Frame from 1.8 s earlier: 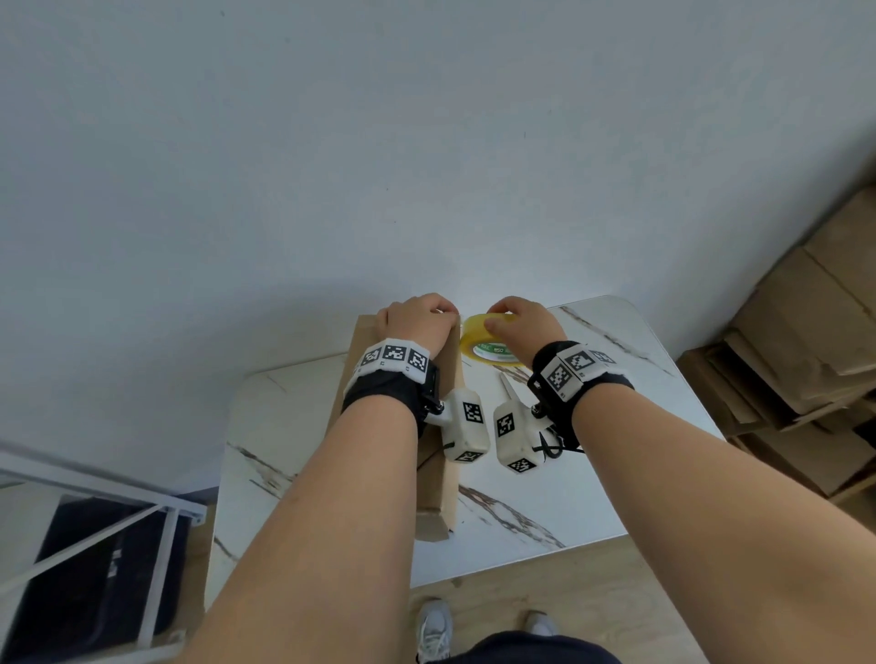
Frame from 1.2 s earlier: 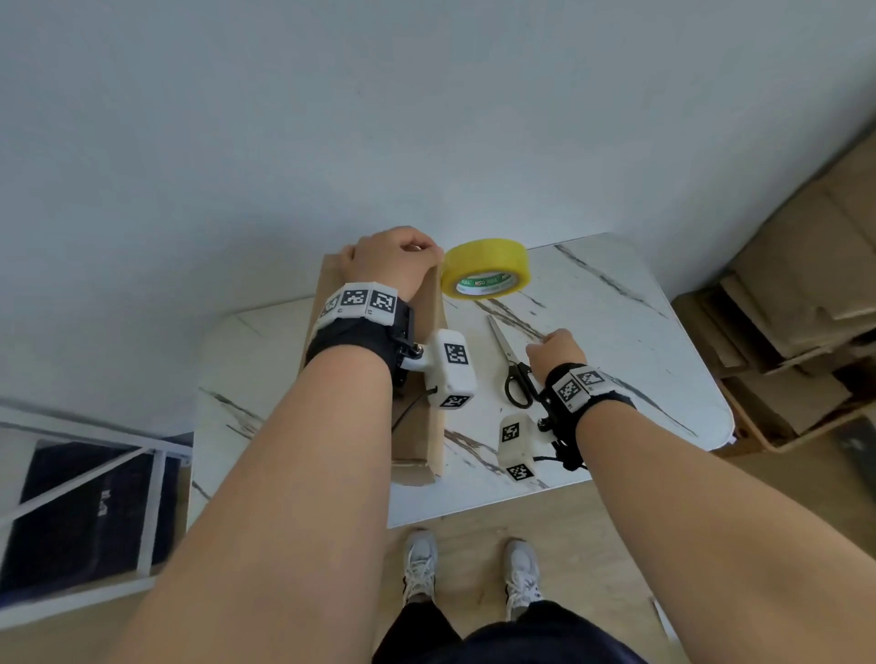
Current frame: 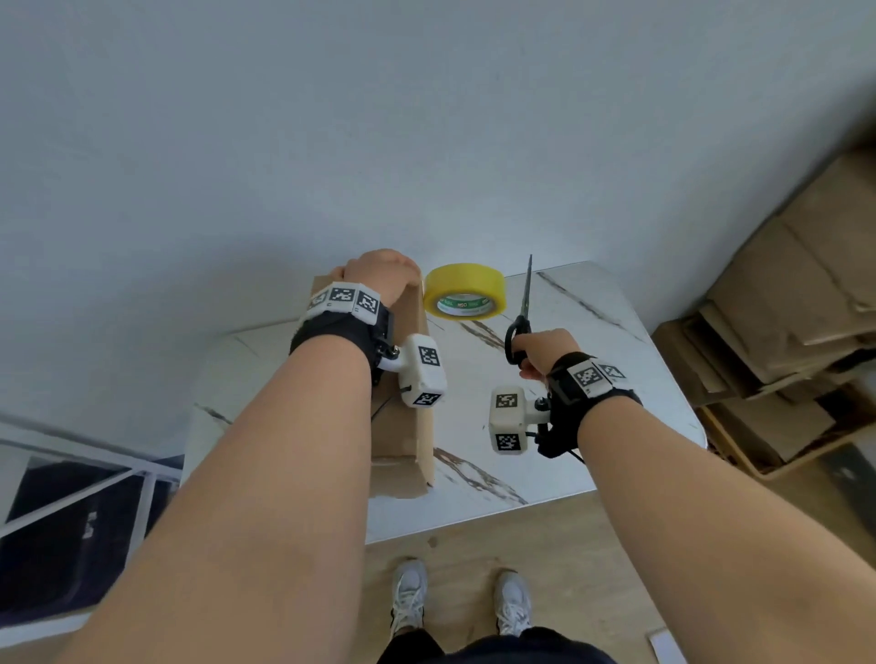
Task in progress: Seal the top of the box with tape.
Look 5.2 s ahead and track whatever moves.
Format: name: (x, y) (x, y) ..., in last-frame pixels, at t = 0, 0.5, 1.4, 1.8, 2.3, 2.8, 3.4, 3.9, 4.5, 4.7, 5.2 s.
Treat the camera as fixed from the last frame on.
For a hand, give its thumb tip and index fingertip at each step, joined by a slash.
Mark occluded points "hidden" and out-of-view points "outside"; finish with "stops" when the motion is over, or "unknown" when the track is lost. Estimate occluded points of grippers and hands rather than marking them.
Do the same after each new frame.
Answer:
brown cardboard box: (390, 386) (390, 398) (389, 397) (399, 402) (409, 412) stops
yellow tape roll: (464, 292) (464, 292) (464, 292) (464, 292) (446, 262) (440, 263) (428, 258) (423, 255) (434, 265) (442, 269) (497, 306)
black-handled scissors: (523, 318) (468, 314) (427, 307) (434, 306) (440, 302) (436, 309) (482, 360) (488, 374) (490, 401) stops
left hand: (412, 278)/(419, 277) (393, 276)/(399, 275) (393, 284)/(378, 273) (398, 261)/(424, 242) (441, 287)/(432, 261) (439, 279)/(424, 253) (438, 264)/(423, 246) (437, 261)/(422, 244) (443, 273)/(427, 249) (448, 277)/(438, 246) (459, 304)/(459, 256)
right hand: (517, 350)/(522, 358) (443, 304)/(467, 345) (410, 293)/(437, 335) (421, 299)/(444, 326) (416, 302)/(433, 326) (420, 312)/(448, 334) (467, 365)/(490, 390) (503, 404)/(515, 411) (519, 358)/(513, 352) (503, 315)/(511, 277) (497, 327)/(513, 306)

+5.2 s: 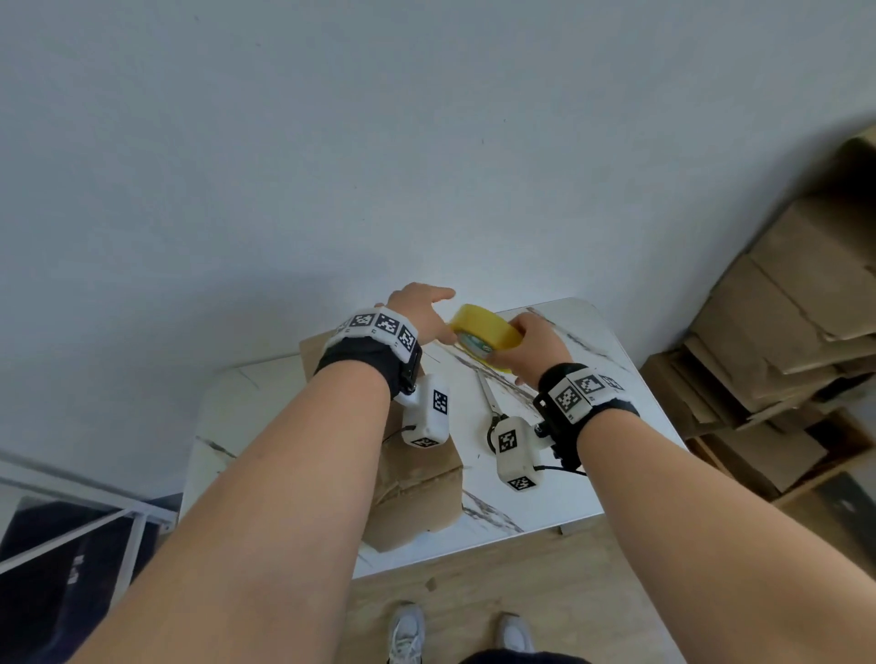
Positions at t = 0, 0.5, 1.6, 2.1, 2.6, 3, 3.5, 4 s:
brown cardboard box: (404, 445) (396, 429) (392, 435) (393, 444) (391, 442) (390, 443) (387, 444) (350, 421)
yellow tape roll: (486, 335) (516, 394) (452, 427) stops
left hand: (453, 335)/(453, 292) (377, 318)/(378, 298) (373, 331)/(380, 309) (379, 324)/(391, 322) (377, 323)/(388, 320) (377, 324)/(376, 324) (361, 325)/(380, 320) (290, 341)/(294, 317)
right hand: (488, 357)/(502, 337) (516, 406)/(517, 400) (412, 313)/(412, 330) (397, 326)/(398, 332) (401, 346)/(412, 351) (395, 326)/(396, 334) (396, 332)/(394, 337) (387, 327)/(392, 340)

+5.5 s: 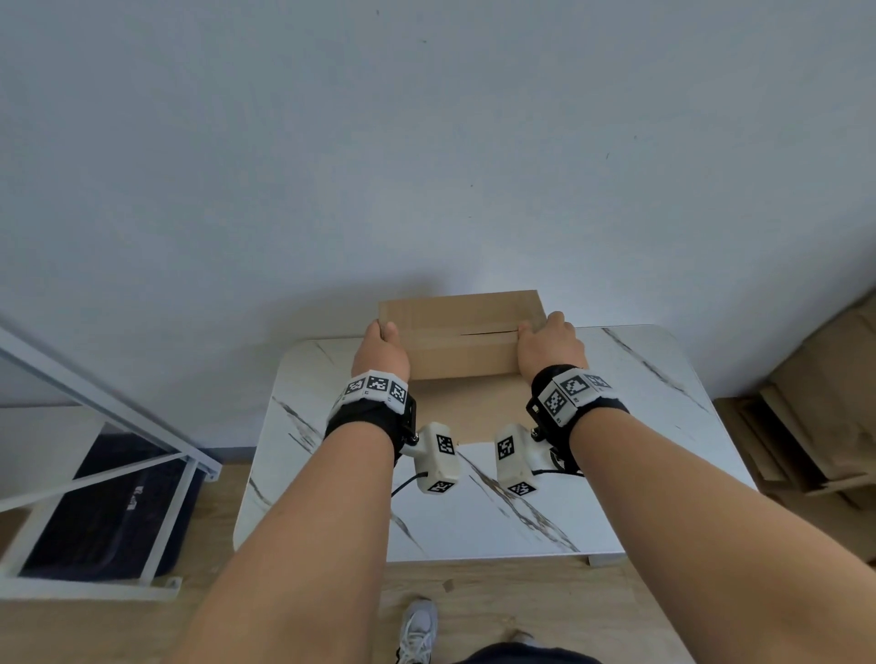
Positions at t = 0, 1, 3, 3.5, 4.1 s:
brown cardboard box: (463, 359) (449, 372) (388, 313) stops
yellow tape roll: (577, 432) (577, 432) (567, 404) (640, 386) (654, 338)
black-handled scissors: (563, 455) (563, 455) (563, 455) (563, 455) (550, 392)
left hand: (384, 320)/(379, 326) (360, 404)/(357, 396) (474, 400)/(472, 406) (535, 426)/(542, 426) (549, 401)/(560, 393)
right hand: (535, 323)/(546, 326) (511, 409)/(519, 412) (596, 418)/(585, 421) (631, 419)/(600, 408) (635, 390)/(603, 380)

